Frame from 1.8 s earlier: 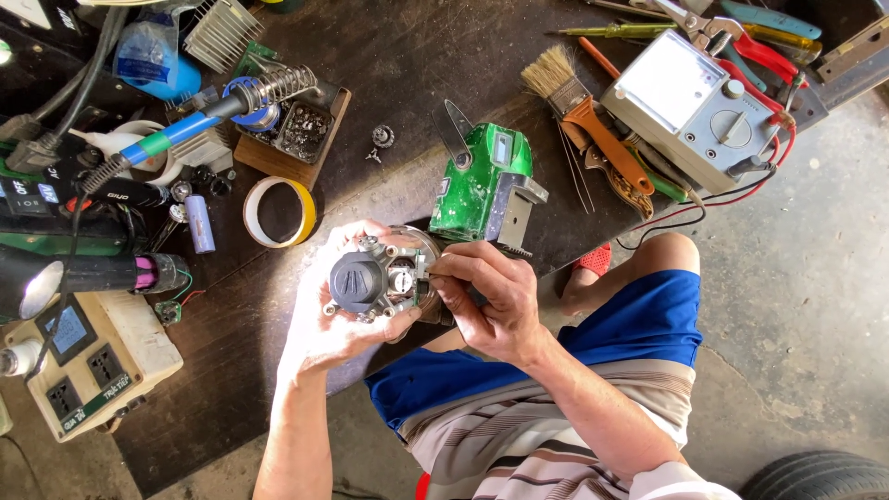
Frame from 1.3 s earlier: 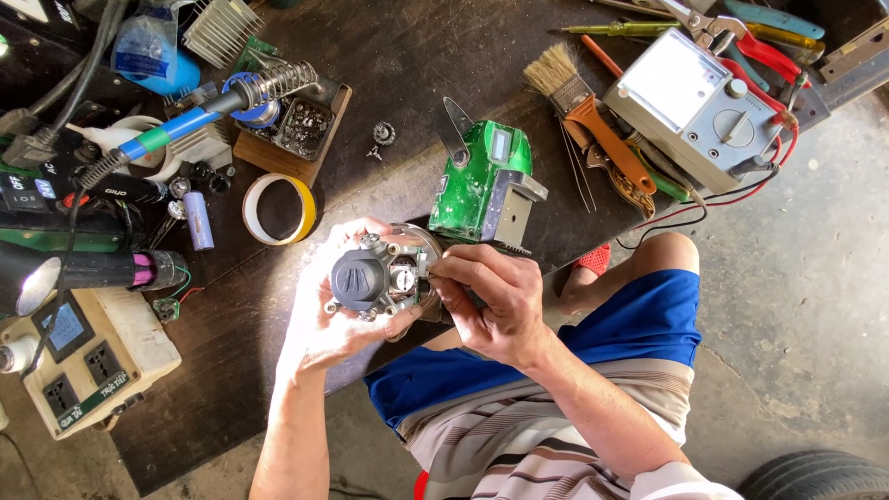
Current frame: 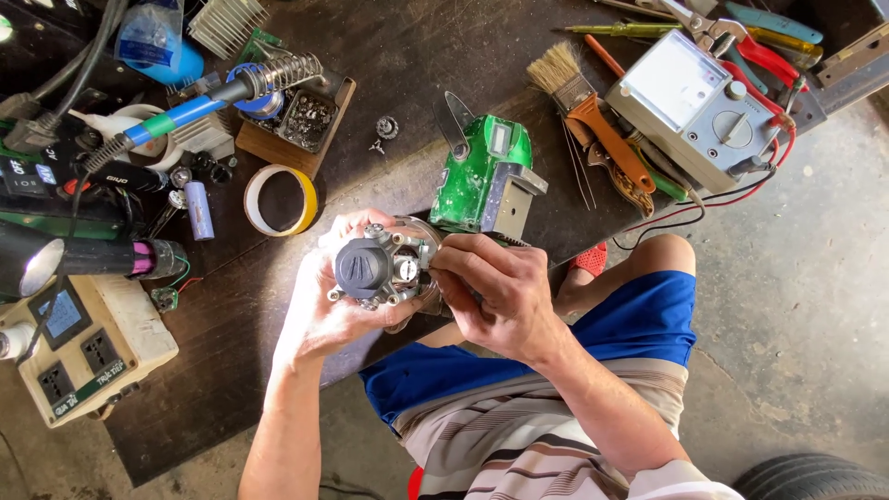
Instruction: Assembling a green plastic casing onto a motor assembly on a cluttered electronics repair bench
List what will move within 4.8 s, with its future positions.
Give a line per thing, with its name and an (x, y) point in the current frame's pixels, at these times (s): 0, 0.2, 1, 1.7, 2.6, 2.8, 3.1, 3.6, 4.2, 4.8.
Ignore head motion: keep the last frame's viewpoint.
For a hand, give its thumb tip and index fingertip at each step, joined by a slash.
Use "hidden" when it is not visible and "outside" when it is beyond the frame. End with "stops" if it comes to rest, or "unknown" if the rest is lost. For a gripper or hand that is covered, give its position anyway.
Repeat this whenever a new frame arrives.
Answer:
green plastic casing with strap: (481, 176) (481, 176) (510, 200) (540, 266) (465, 331) (460, 338) (460, 337) (459, 350) stops
silver motor assembly with dark cap: (389, 267) (388, 269) (374, 256) stops
left hand: (416, 308)/(401, 260) (416, 309)/(403, 259) (370, 418)/(336, 363) (513, 339)/(468, 296) (390, 329)/(398, 326) (387, 328)/(395, 325) (387, 328)/(395, 324) (387, 330)/(392, 328) (398, 328)/(407, 319) (407, 315)/(391, 292)
right hand: (437, 262)/(429, 272) (463, 250)/(469, 252) (534, 215)/(557, 165) (558, 320)/(600, 245) (501, 328)/(490, 239) (475, 336)/(464, 281) (586, 430)/(535, 389) (435, 304)/(436, 294) (423, 315)/(425, 316) (420, 305)/(435, 312)

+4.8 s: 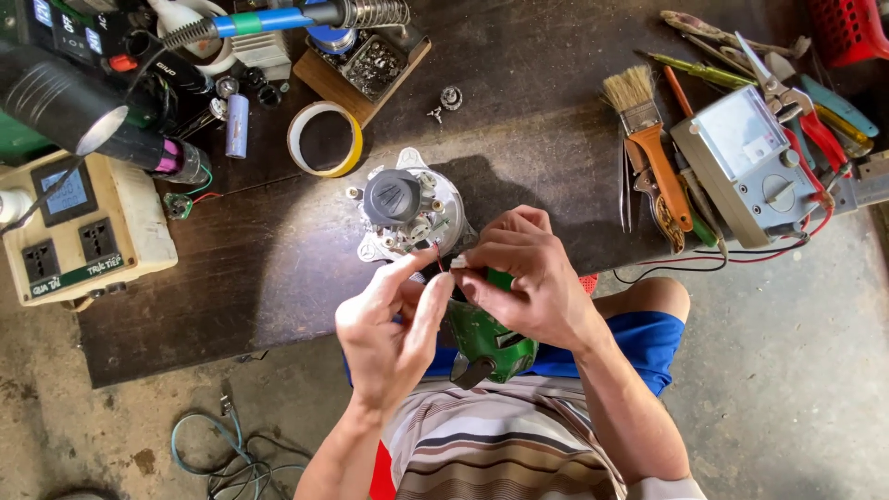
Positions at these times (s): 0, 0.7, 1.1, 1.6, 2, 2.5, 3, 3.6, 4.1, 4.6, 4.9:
green plastic casing with strap: (489, 333) (492, 330) (490, 328) (478, 327) (478, 326) (480, 324) (487, 317) (480, 319) stops
left hand: (444, 282)/(434, 256) (445, 261)/(453, 248) (399, 265)/(380, 254) (435, 250)/(354, 177) (435, 247)/(363, 176) (433, 244)/(370, 179) (428, 243)/(365, 173) (428, 240)/(371, 173) (430, 237)/(367, 167) stops
right hand: (457, 276)/(469, 287) (462, 256)/(458, 261) (462, 244)/(466, 257) (452, 242)/(455, 255) (455, 240)/(460, 254) (454, 237)/(457, 249) (458, 228)/(452, 200) (456, 230)/(447, 204) stops

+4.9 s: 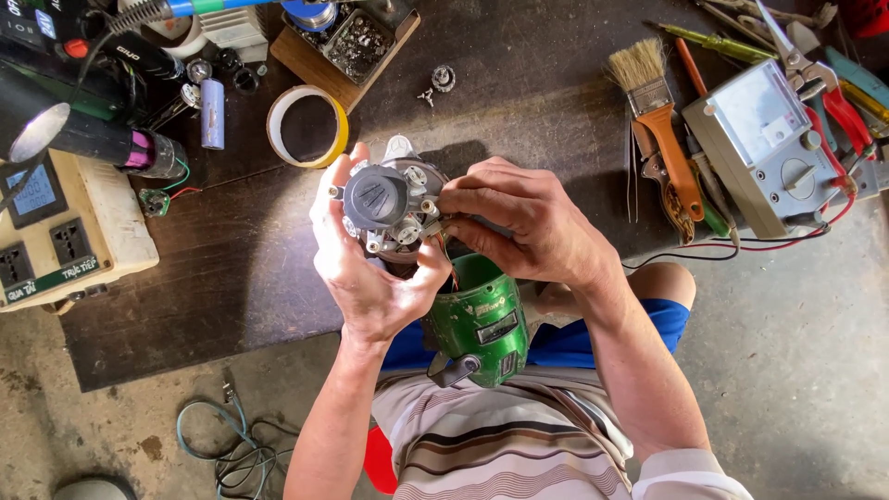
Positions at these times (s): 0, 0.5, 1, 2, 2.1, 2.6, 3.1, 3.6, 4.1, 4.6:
green plastic casing with strap: (476, 322) (476, 320) (476, 319) (475, 327) (475, 327) (470, 329) (495, 319) (576, 283) (568, 221) (582, 199)
silver motor assembly with dark cap: (393, 206) (393, 205) (393, 204) (402, 209) (401, 209) (413, 215) (412, 220) (423, 222) (426, 274) (426, 274)
left hand: (420, 244)/(349, 167) (422, 241)/(352, 169) (424, 240)/(358, 166) (418, 255)/(362, 171) (413, 254)/(361, 171) (404, 286)/(348, 178) (419, 289)/(349, 196) (451, 283)/(357, 217) (376, 333)/(314, 245) (466, 304)/(498, 267)
right hand: (447, 231)/(438, 206) (448, 226)/(441, 204) (446, 220)/(442, 207) (436, 235)/(439, 216) (439, 239)/(444, 218) (521, 409)/(561, 277) (490, 365)/(569, 313) (605, 301)/(650, 197) (607, 215)/(597, 127) (624, 188)/(582, 112)

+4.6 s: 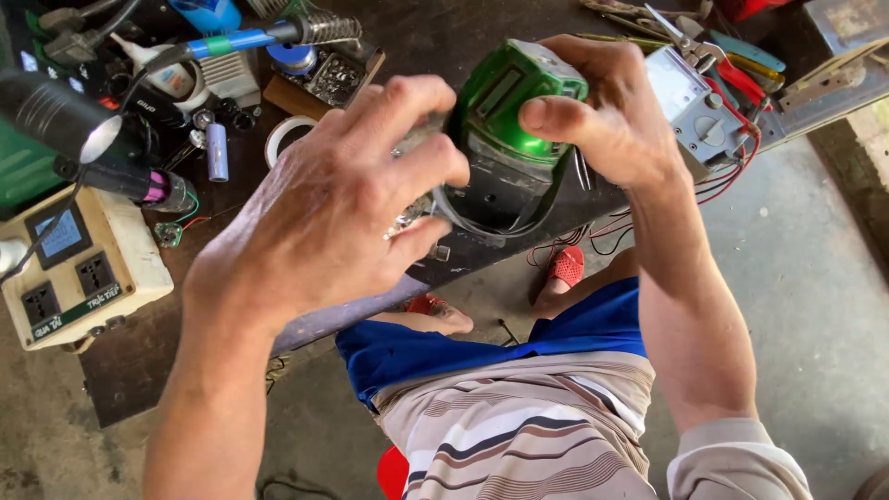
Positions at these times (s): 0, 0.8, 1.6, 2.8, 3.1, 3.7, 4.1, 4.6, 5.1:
green plastic casing with strap: (511, 132) (516, 147) (513, 145) (510, 132) (525, 120) (509, 126) (545, 137) (512, 145) (439, 148)
left hand: (439, 229)/(453, 180) (565, 83)/(564, 58) outside (502, 25)/(482, 60) (498, 151)/(478, 12) (459, 168)/(471, 27) (523, 179)/(508, 62) (509, 138)/(522, 59) (392, 137)/(416, 75)
right hand: (532, 109)/(504, 78) (538, 88)/(521, 107) (542, 146)/(518, 58) (518, 181)/(514, 57) (523, 153)/(546, 35) (604, 116)/(566, 94) (627, 161)/(577, 91) (552, 207)/(564, 148) (466, 221)/(524, 114)

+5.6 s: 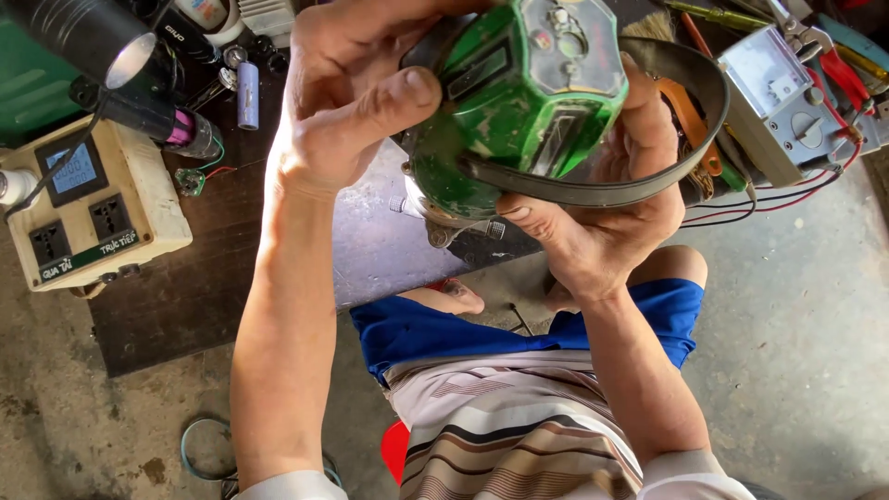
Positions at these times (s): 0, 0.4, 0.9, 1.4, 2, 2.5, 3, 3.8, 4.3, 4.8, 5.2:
green plastic casing with strap: (514, 108) (520, 113) (514, 123) (546, 103) (484, 120) (455, 138) (456, 138) (451, 145) (461, 144) (456, 140) (433, 147)
silver motor assembly with dark cap: (442, 215) (442, 215) (442, 215) (441, 203) (431, 212) (412, 202) (445, 214) (474, 220) (464, 228) (452, 227) (427, 231)
left hand: (419, 87)/outside (449, 84)/(501, 7) (450, 108)/(492, 14) (418, 186)/(421, 123) (403, 189)/(412, 91) (421, 216)/(397, 81) (454, 207)/(418, 66) (439, 208)/(427, 74) (440, 197)/(433, 87) (439, 204)/(421, 83) (397, 200)/(385, 89)
right hand: (513, 207)/(631, 75) (526, 210)/(636, 96) (510, 231)/(638, 61) (497, 213)/(736, 53) (455, 223)/(554, 77) (439, 235)/(517, 114) (530, 236)/(539, 123) (561, 200)/(553, 174) (503, 185)/(559, 134) (493, 107)/(491, 43) (420, 207)/(429, 74)

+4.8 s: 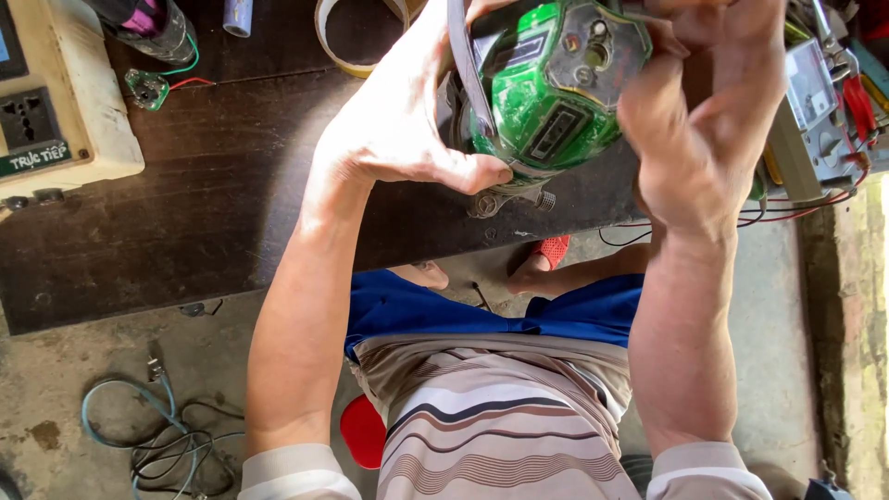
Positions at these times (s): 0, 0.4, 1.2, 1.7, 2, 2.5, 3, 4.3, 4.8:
green plastic casing with strap: (553, 86) (531, 89) (501, 105) (510, 100) (535, 103) (543, 124) (536, 122) (538, 50) (402, 35)
silver motor assembly with dark cap: (503, 192) (460, 195) (441, 157) (441, 162) (455, 171) (525, 209) (576, 196) (612, 121) (609, 125)
left hand: (501, 162)/(514, 8) (464, 149)/(468, 4) (507, 205)/(438, 111) (512, 195)/(439, 106) (526, 204)/(447, 119) (565, 213)/(462, 147) (505, 217)/(417, 145) (506, 137)/(495, 28) (427, 180)/(399, 111)
right hand: (639, 48)/outside (510, 160)/outside (492, 172)/(546, 16) (520, 162)/(557, 14) (551, 208)/outside (569, 196)/(603, 114) (579, 203)/(606, 122) (528, 197)/(621, 85) (530, 183)/(608, 83)

